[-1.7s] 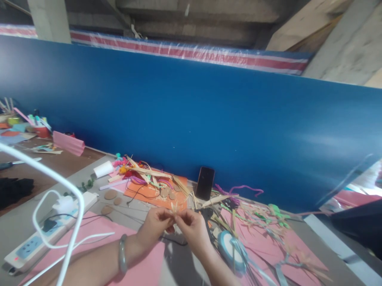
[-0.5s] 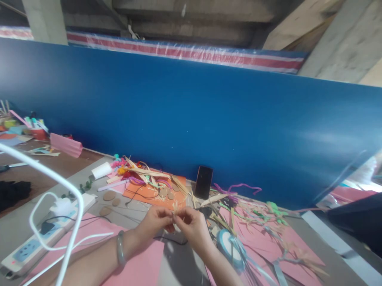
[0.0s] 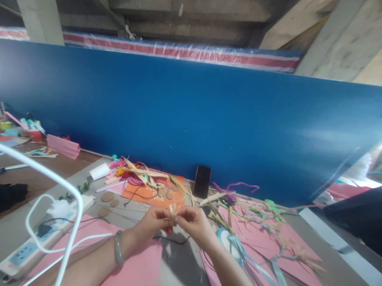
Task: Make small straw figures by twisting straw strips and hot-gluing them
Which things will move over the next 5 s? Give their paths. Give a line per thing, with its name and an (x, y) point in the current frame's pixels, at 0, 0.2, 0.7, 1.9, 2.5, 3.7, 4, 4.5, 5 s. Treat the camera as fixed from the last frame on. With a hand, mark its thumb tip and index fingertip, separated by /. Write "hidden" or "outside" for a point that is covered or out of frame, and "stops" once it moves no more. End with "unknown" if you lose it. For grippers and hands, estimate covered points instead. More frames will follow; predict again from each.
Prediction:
small straw figure: (173, 213) (173, 213) (173, 214) (170, 207) (168, 206) (173, 213) stops
black hot glue gun: (205, 212) (205, 212) (205, 212) (205, 212) (206, 214) (195, 201) stops
left hand: (177, 220)/(173, 227) (175, 220)/(173, 225) (175, 222)/(172, 227) (174, 215)/(170, 217) (171, 213)/(167, 214) (173, 218)/(168, 220) (174, 224)/(171, 226) stops
right hand: (176, 217)/(173, 223) (176, 215)/(175, 223) (177, 216)/(178, 225) (198, 201)/(199, 205) (206, 217)/(210, 217) (179, 208)/(186, 205) (177, 210)/(184, 204) (174, 212)/(182, 206) (176, 212)/(182, 207)

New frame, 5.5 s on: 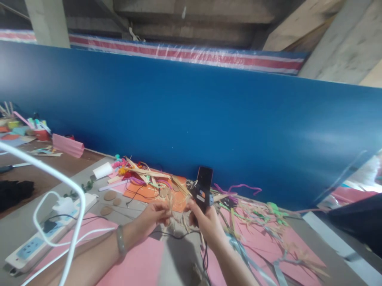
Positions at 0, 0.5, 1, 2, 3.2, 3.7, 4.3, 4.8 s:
black hot glue gun: (200, 198) (192, 206) (191, 209) stops
right hand: (188, 197)/(188, 210) (185, 211)/(189, 229) (184, 214)/(194, 234) (185, 216)/(196, 234) (185, 217)/(197, 237) (185, 218)/(197, 236) (186, 219)/(195, 232) (186, 218)/(194, 232)

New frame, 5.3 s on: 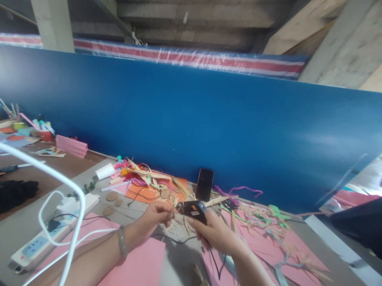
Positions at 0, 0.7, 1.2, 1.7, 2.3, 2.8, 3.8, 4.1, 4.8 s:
small straw figure: (174, 206) (173, 206) (175, 213) (176, 213) (176, 214) (175, 213) (175, 210) stops
black hot glue gun: (195, 211) (200, 215) hidden hidden (208, 218) stops
left hand: (176, 213)/(170, 217) (175, 215)/(169, 217) (176, 220)/(174, 222) (176, 223)/(174, 226) (178, 222)/(174, 227) (177, 219)/(172, 223) (177, 217)/(172, 221) (177, 217)/(172, 221) (178, 218)/(176, 219)
right hand: (188, 216)/(199, 233) (208, 226)/(207, 219) (181, 217)/(179, 221) (179, 218)/(179, 225) (179, 217)/(180, 228) (180, 217)/(177, 224) (174, 216)/(174, 220) stops

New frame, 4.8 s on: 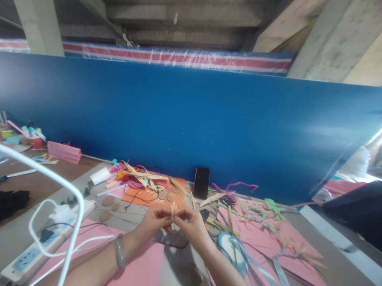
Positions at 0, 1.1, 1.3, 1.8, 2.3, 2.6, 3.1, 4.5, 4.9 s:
small straw figure: (173, 211) (171, 210) (170, 209) (169, 209) (167, 211) (170, 214) (173, 218) (160, 197) (160, 200)
left hand: (175, 218)/(174, 219) (174, 217)/(170, 220) (173, 215)/(169, 215) (172, 216)/(170, 216) (173, 216)/(170, 219) (175, 218)/(169, 222) (177, 225)/(173, 228) (161, 200)/(158, 203) (162, 201)/(159, 205)
right hand: (173, 217)/(174, 222) (176, 217)/(172, 216) (176, 220)/(173, 216) (172, 219)/(171, 226) (173, 222)/(171, 228) (180, 226)/(173, 224) (174, 217)/(177, 220) (187, 199)/(185, 213) (184, 206)/(189, 218)

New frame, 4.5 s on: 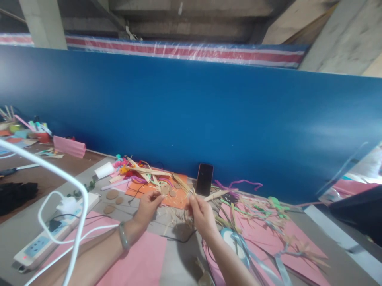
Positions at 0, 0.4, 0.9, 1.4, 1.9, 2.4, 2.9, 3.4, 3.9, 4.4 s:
small straw figure: (163, 192) (163, 195) (162, 195) (164, 195) (172, 202) (172, 203) (172, 205) (173, 204) (171, 203) (173, 209)
left hand: (164, 195)/(161, 198) (165, 196)/(161, 200) (166, 197)/(164, 202) (167, 198)/(163, 203) (173, 207)/(169, 212) (175, 209)/(170, 215) (174, 208)/(170, 213) (176, 207)/(173, 213) (174, 208)/(170, 213) (176, 211)/(172, 216)
right hand: (191, 195)/(188, 208) (187, 201)/(192, 213) (170, 225)/(168, 226) (175, 212)/(177, 217) (179, 204)/(178, 205) (181, 201)/(179, 203) (177, 208)/(176, 210) (176, 212)/(175, 206) (184, 201)/(185, 207) (184, 199)/(187, 204)

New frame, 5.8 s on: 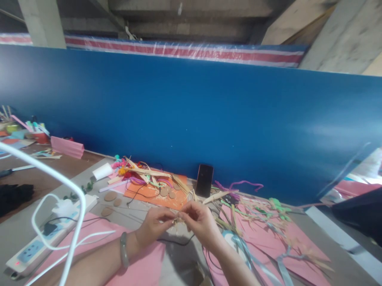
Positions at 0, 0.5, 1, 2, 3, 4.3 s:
small straw figure: (177, 216) (176, 216) (176, 216) (173, 216) (171, 207) (174, 215)
left hand: (176, 221)/(178, 222) (176, 221)/(177, 222) (176, 222)/(176, 225) (179, 219)/(174, 225) (174, 213)/(171, 214) (179, 218)/(174, 225)
right hand: (179, 212)/(182, 217) (178, 213)/(181, 218) (178, 212)/(179, 219) (176, 214)/(177, 222) (175, 221)/(174, 222) (179, 207)/(188, 190)

